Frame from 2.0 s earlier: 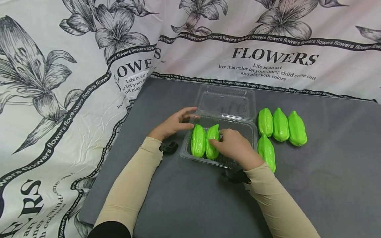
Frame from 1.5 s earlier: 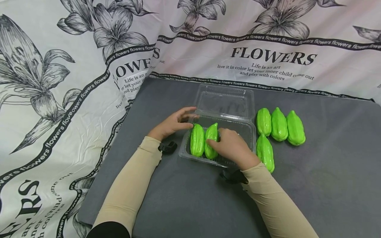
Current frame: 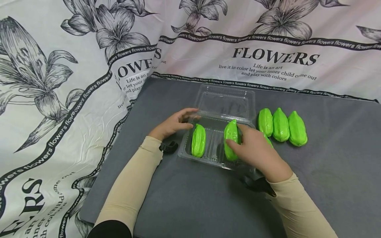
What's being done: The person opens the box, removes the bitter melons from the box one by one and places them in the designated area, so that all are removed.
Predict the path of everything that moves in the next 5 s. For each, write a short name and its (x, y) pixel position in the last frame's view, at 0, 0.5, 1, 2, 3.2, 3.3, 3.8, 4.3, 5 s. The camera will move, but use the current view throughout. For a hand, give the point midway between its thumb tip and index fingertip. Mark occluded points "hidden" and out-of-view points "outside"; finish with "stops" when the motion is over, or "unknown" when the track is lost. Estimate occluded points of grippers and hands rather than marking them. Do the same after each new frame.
green bitter melon: (232, 141) (248, 142) (262, 146) (283, 151) (284, 156) stops
right hand: (234, 131) (249, 133) (262, 140) (288, 142) (288, 151) stops

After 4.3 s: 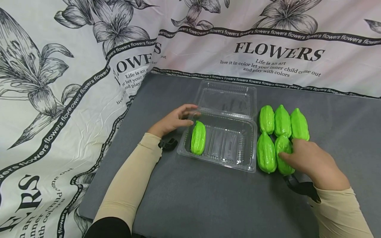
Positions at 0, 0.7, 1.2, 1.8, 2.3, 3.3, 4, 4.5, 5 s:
right hand: (289, 152) (287, 150) (289, 142) (284, 136) (269, 133) (224, 123) (209, 122) (206, 125) (202, 134)

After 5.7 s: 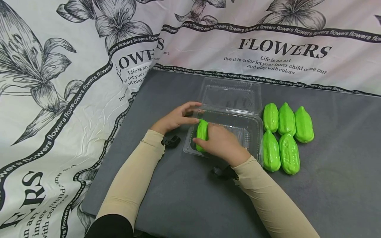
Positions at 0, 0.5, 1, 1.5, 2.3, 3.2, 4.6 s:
green bitter melon: (202, 136) (205, 135) (208, 134) (212, 133) (225, 134) (254, 137) (311, 150)
right hand: (203, 138) (209, 140) (213, 138) (217, 138) (230, 139) (259, 145) (321, 150)

